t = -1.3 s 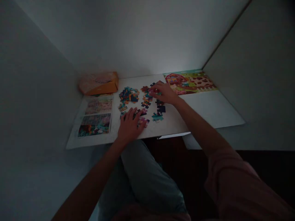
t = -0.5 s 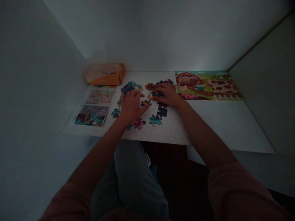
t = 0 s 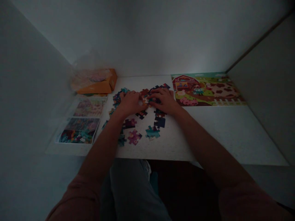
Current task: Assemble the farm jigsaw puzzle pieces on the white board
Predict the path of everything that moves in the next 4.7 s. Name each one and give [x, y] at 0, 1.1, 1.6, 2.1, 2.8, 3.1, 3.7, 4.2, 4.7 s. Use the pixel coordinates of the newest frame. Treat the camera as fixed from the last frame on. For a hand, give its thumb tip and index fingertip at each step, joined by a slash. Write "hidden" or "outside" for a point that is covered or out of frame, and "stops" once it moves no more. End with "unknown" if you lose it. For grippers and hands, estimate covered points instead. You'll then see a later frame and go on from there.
orange patterned puzzle piece: [145, 99] [141, 95] [141, 102] hidden hidden hidden hidden [144, 93] [137, 88]
left hand: [146, 104]/[142, 101] [136, 100]/[141, 93] [142, 109]/[147, 107] [144, 106]/[144, 104] [146, 99]/[147, 91] [148, 102]/[148, 94] [152, 105]/[153, 95] [154, 108]/[154, 98] [151, 102]/[148, 91]
right hand: [148, 103]/[147, 100] [152, 103]/[149, 99] [161, 98]/[159, 98] [163, 104]/[165, 105] [155, 100]/[151, 95] [156, 100]/[153, 96] [158, 103]/[154, 96] [154, 101]/[151, 92] [151, 106]/[146, 97]

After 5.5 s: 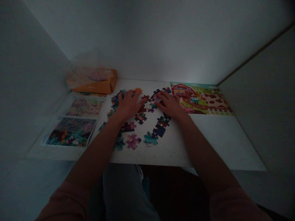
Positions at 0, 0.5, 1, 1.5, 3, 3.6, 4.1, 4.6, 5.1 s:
left hand: [145, 99]/[143, 93] [140, 94]/[133, 89] [141, 91]/[140, 84] [140, 91]/[142, 90] [121, 119]/[125, 109] [126, 138]/[123, 122] [125, 131]/[123, 116] [123, 119]/[123, 110] [121, 117]/[120, 110]
right hand: [155, 102]/[154, 94] [154, 99]/[150, 96] [154, 97]/[150, 96] [153, 98]/[149, 98] [158, 97]/[157, 92] [156, 100]/[154, 96] [155, 103]/[152, 98] [154, 103]/[151, 98] [153, 103]/[149, 99]

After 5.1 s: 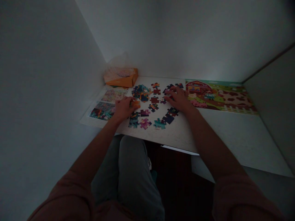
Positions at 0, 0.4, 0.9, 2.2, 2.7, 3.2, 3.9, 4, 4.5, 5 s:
green and blue puzzle piece: hidden hidden hidden [144, 96] [143, 97] [161, 103] [193, 115] stops
left hand: [137, 106]/[137, 100] [141, 112]/[145, 107] [145, 102]/[145, 96] [142, 122]/[142, 108] [141, 121]/[138, 106] [141, 121]/[137, 105] [139, 119]/[136, 103] [139, 119]/[137, 103] [139, 119]/[137, 104] [136, 120]/[137, 106]
right hand: [165, 96]/[163, 94] [165, 97]/[162, 94] [164, 98]/[161, 95] [173, 91]/[169, 91] [150, 100]/[148, 96] unknown

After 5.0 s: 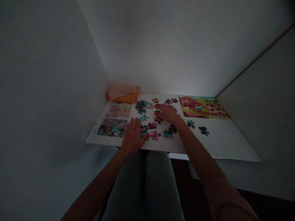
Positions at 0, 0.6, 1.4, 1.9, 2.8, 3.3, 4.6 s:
blue puzzle piece with orange mark: hidden hidden [141, 104] [145, 105] [158, 95] stops
orange and navy puzzle pieces: hidden hidden hidden hidden [139, 106] [140, 106] [137, 100]
left hand: [146, 133]/[144, 119] [143, 108]/[143, 104] [144, 107]/[144, 102] [148, 111]/[151, 102] [142, 109]/[141, 105] [141, 111]/[141, 106] [141, 104]/[138, 97]
right hand: [156, 113]/[152, 111] [155, 109]/[152, 107] [150, 108]/[151, 109] [149, 107]/[150, 108] [163, 92]/[166, 102] stops

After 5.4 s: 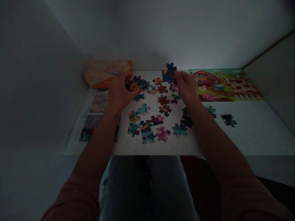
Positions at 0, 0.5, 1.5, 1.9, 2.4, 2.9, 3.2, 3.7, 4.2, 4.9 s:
blue puzzle piece with orange mark: [169, 72] [161, 85] [150, 101] stops
dark navy puzzle piece: hidden hidden [163, 88] [159, 88] [159, 83] [159, 84] [159, 84] [159, 83] [159, 83] [158, 86]
orange and navy puzzle pieces: [132, 84] [133, 85] [134, 86] [134, 85] [140, 91] stops
left hand: [139, 89]/[133, 79] [136, 91]/[133, 79] [138, 90]/[134, 79] [140, 90]/[136, 80] [142, 97]/[142, 83] [143, 97]/[144, 87] [143, 97]/[145, 90] [143, 97]/[145, 90] [144, 96]/[146, 89] [143, 96]/[145, 86]

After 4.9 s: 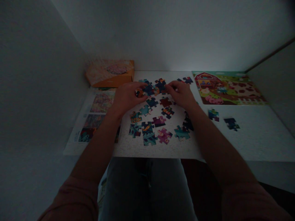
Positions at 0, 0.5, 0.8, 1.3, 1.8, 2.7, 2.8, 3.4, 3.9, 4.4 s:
dark navy puzzle piece: [160, 87] [161, 87] [161, 85] [246, 91] [257, 118] [253, 118] [255, 117] [245, 117] stops
orange and navy puzzle pieces: [142, 92] [141, 92] [140, 91] [140, 89] [193, 114] [227, 135] [226, 135] [220, 134] stops
left hand: [145, 96]/[147, 86] [144, 96]/[146, 85] [143, 95]/[146, 84] [146, 93]/[147, 83] [202, 118]/[202, 108] [233, 156]/[234, 142] [229, 162]/[238, 145] [168, 119]/[166, 107] [149, 90]/[146, 83] [147, 81]/[149, 78]
right hand: [163, 84]/[165, 92] [163, 85]/[166, 91] [164, 83]/[167, 91] [255, 91]/[245, 103] [273, 113]/[268, 125] [271, 113]/[266, 123] [270, 113]/[266, 123] [252, 117]/[253, 122] stops

